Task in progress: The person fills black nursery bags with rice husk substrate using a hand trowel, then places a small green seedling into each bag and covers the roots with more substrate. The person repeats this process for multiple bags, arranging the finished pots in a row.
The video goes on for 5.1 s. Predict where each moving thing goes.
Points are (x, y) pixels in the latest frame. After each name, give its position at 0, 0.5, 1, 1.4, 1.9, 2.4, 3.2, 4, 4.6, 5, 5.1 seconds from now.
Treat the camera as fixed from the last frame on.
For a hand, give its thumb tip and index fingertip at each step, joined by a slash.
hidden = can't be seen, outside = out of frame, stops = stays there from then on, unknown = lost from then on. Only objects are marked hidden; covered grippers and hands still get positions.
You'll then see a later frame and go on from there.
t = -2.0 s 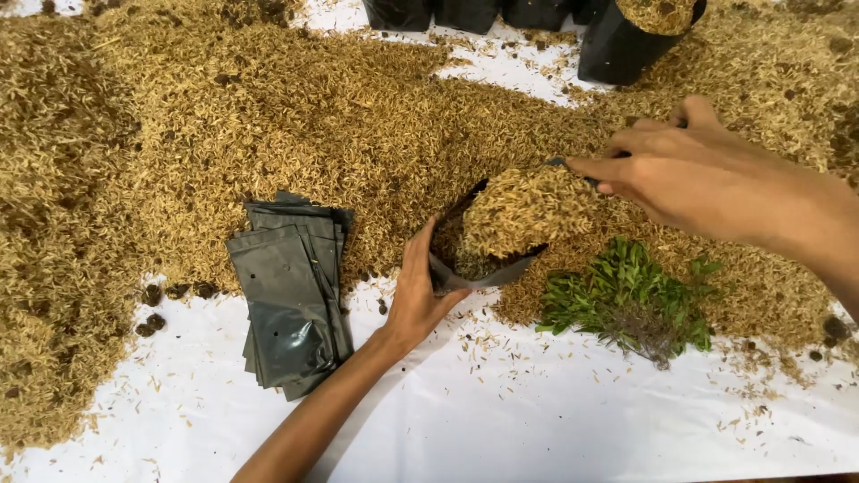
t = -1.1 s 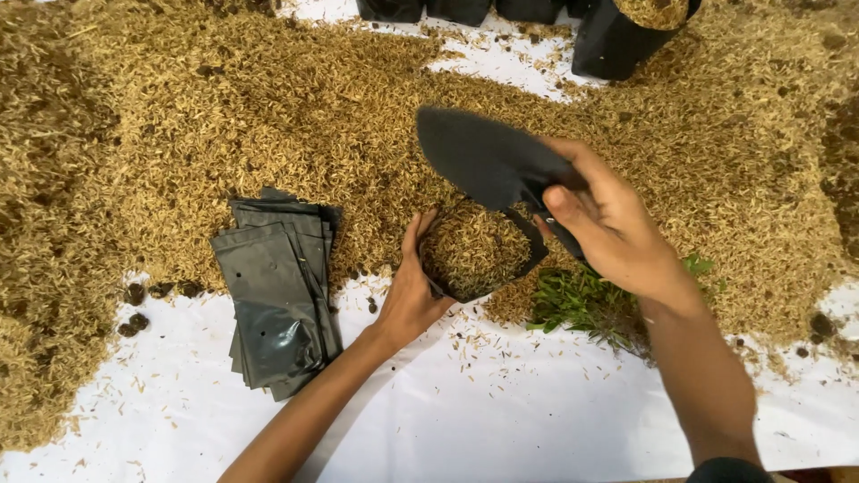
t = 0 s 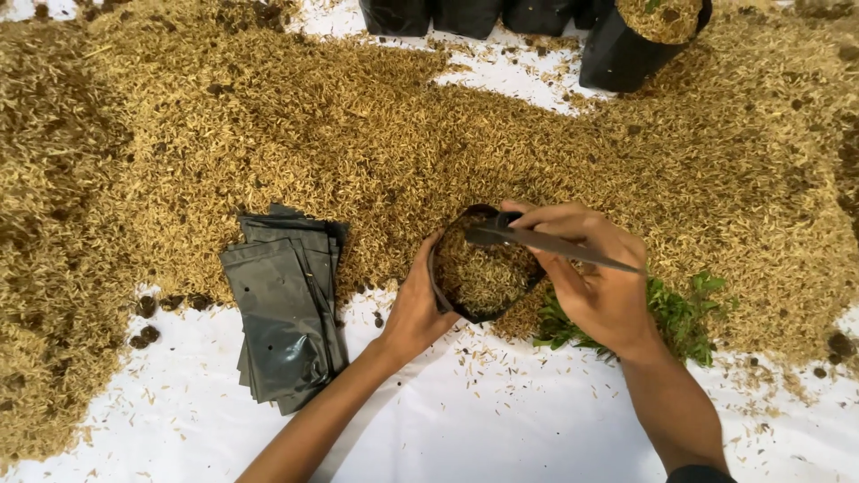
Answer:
black hand trowel: (537, 240) (583, 247) (549, 225) (525, 222) (561, 270) (575, 245) (576, 252) (591, 88) (588, 112) (538, 102) (547, 95)
right hand: (532, 242)/(528, 233) (562, 250)/(560, 244) (540, 222)/(539, 226) (511, 218)/(511, 221) (533, 270)/(531, 269) (543, 245)/(543, 246) (562, 257)/(557, 242) (590, 146)/(599, 123) (616, 118)/(597, 101) (554, 119)/(539, 81) (564, 112)/(547, 73)

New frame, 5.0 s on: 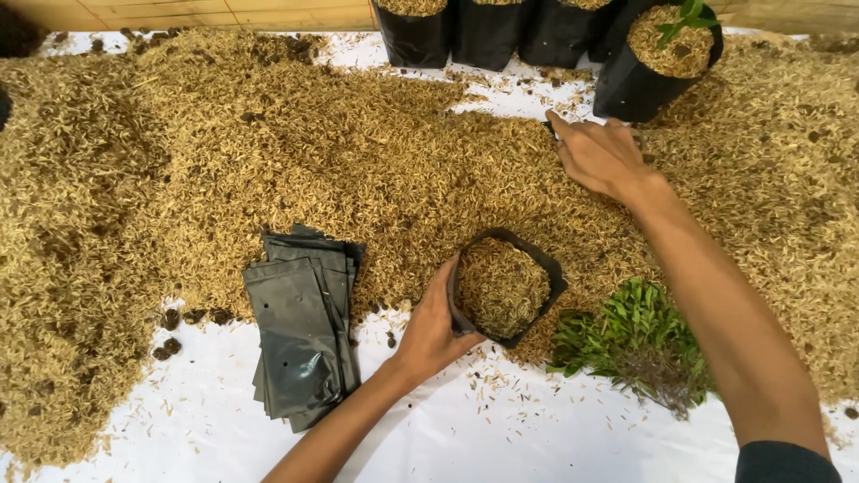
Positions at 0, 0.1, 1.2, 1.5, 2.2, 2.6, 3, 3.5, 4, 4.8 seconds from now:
black hand trowel: (553, 130) (562, 124) (593, 232) (568, 253) (575, 264) (539, 161) (360, 95) (256, 144) (379, 141) (321, 96)
right hand: (569, 146)/(554, 111) (578, 140)/(562, 104) (613, 229)/(590, 214) (629, 254)/(582, 207) (620, 262)/(594, 249) (580, 149)/(591, 168) (406, 89)/(372, 53) (290, 128)/(268, 108) (415, 144)/(385, 119) (355, 95)/(328, 65)

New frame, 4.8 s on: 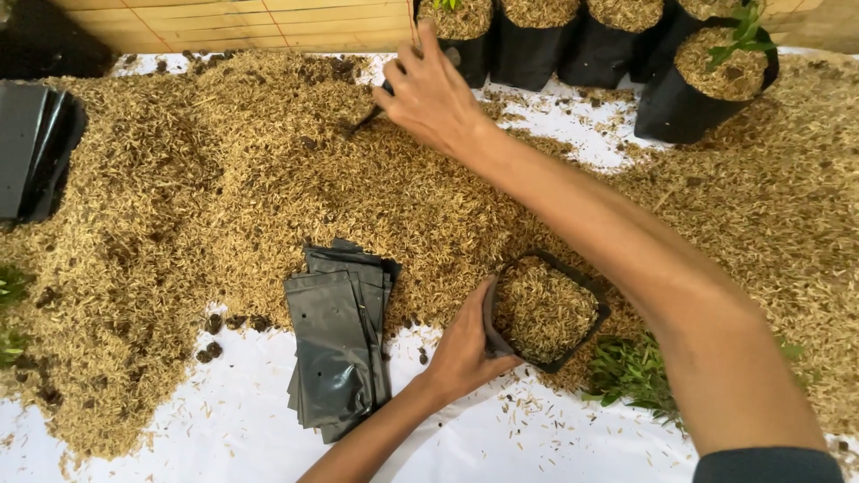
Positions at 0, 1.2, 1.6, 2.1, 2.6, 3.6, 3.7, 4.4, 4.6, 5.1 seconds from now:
black hand trowel: (376, 110) (522, 113) (484, 116) (589, 118) (653, 136) (797, 191) (817, 193) (838, 212) (756, 210) (664, 182)
left hand: (526, 363)/(492, 276) (523, 363)/(493, 280) (523, 365)/(492, 281) (524, 365)/(492, 282) (528, 363)/(493, 282) (521, 360)/(488, 283) (520, 360)/(488, 284) (490, 298)/(485, 259) (498, 332)/(479, 245) (528, 335)/(480, 244)
right hand: (409, 109)/(385, 80) (550, 128)/(534, 113) (504, 137)/(476, 123) (625, 139)/(597, 114) (681, 153)/(679, 135) (817, 211)/(776, 166) (840, 208)/(806, 167) (836, 200)/(852, 182) (741, 207)/(778, 213) (663, 179)/(660, 173)

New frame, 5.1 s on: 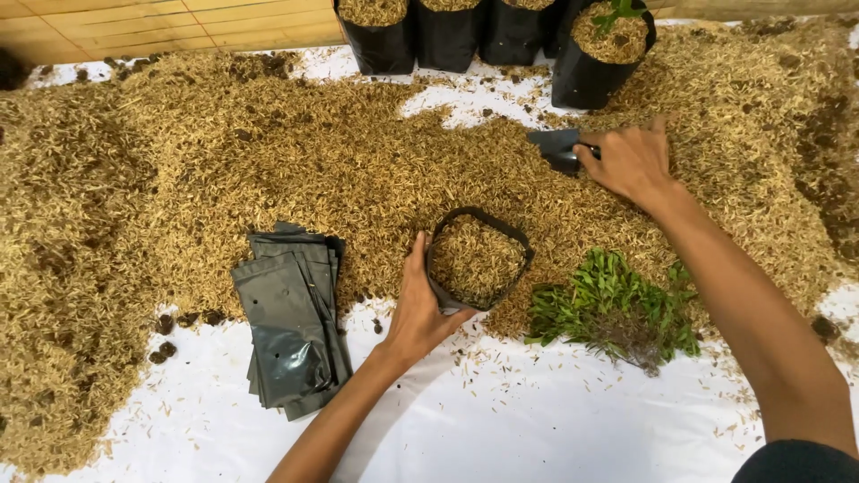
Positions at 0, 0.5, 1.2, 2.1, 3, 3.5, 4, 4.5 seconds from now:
black hand trowel: (566, 149) (592, 151) (569, 161) (609, 180) stops
small green seedling: hidden hidden hidden hidden (610, 261) (618, 205) (686, 171) (674, 198)
left hand: (476, 312)/(419, 229) (472, 316)/(435, 226) (484, 268)/(484, 242) (494, 277)/(473, 248) (547, 316)/(538, 302) (601, 291)/(594, 247) (589, 302)/(584, 288) (590, 349)/(658, 316)
right hand: (583, 152)/(582, 147) (615, 153)/(618, 139) (601, 161)/(615, 139) (624, 199)/(635, 205) (620, 291)/(617, 285) (597, 252)/(589, 239) (634, 221)/(635, 209) (622, 240)/(624, 227)

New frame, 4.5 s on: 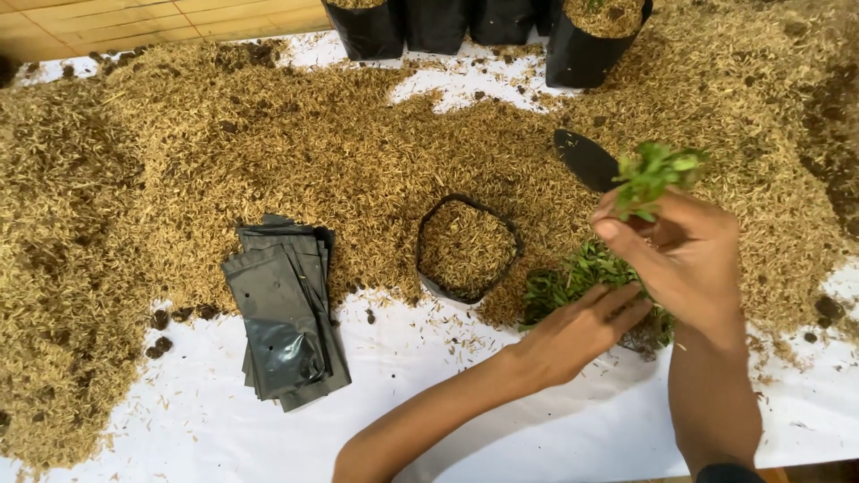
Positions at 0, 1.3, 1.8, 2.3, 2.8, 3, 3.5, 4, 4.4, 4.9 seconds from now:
black hand trowel: (593, 164) (593, 164) (593, 164) (593, 164) (593, 164) (593, 164) (593, 164) (593, 164) (567, 161) (588, 156)
small green seedling: (652, 181) (429, 218) (437, 223) (439, 237) (440, 242) (441, 244) (444, 237) (443, 237) (448, 236) (453, 256)
left hand: (578, 336)/(644, 301) (449, 244)/(447, 239) (441, 248)/(444, 240) (438, 253)/(442, 242) (445, 260)/(446, 246) (447, 261)/(449, 249) (450, 259)/(452, 247) (446, 256)/(448, 246) (458, 256)/(449, 239) (436, 261)/(444, 234)
right hand: (601, 226)/(603, 213) (485, 247)/(483, 230) (477, 252)/(476, 236) (470, 260)/(463, 229) (451, 281)/(431, 222) (437, 268)/(434, 236) (468, 268)/(460, 240) (474, 261)/(464, 239) (566, 192)/(578, 170) (617, 197)/(628, 172)

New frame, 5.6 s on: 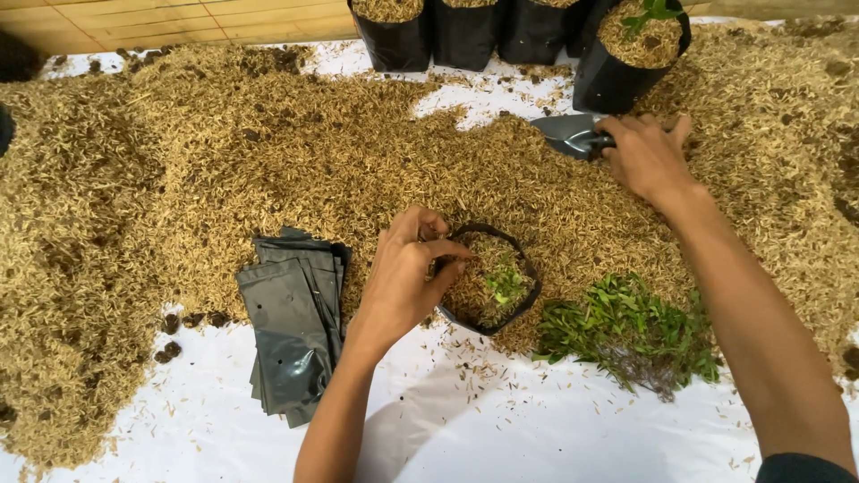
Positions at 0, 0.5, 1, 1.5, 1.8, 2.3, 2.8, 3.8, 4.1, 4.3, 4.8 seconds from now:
black hand trowel: (580, 136) (589, 134) (563, 194) (659, 122) (600, 144) (583, 129) (625, 188) (667, 125) (581, 138) (534, 145) (606, 136)
small green seedling: (505, 282) (505, 282) (505, 282) (505, 282) (505, 282) (505, 282) (471, 262) stops
left hand: (455, 271)/(465, 261) (442, 256)/(460, 243) (445, 249)/(451, 236) (473, 269)/(473, 257) (466, 260)/(469, 253) (507, 312)/(521, 247) (497, 272)/(493, 264) (501, 281)/(490, 266) (485, 290)/(487, 256) (473, 281)/(487, 264) (472, 281)/(489, 253)
right hand: (608, 156)/(600, 135) (606, 140)/(612, 128) (572, 199)/(580, 159) (679, 113)/(700, 101) (610, 148)/(627, 160) (603, 128)/(610, 124) (645, 189)/(648, 178) (690, 122)/(718, 119) (590, 132)/(606, 134) (539, 142)/(545, 142) (619, 132)/(630, 123)

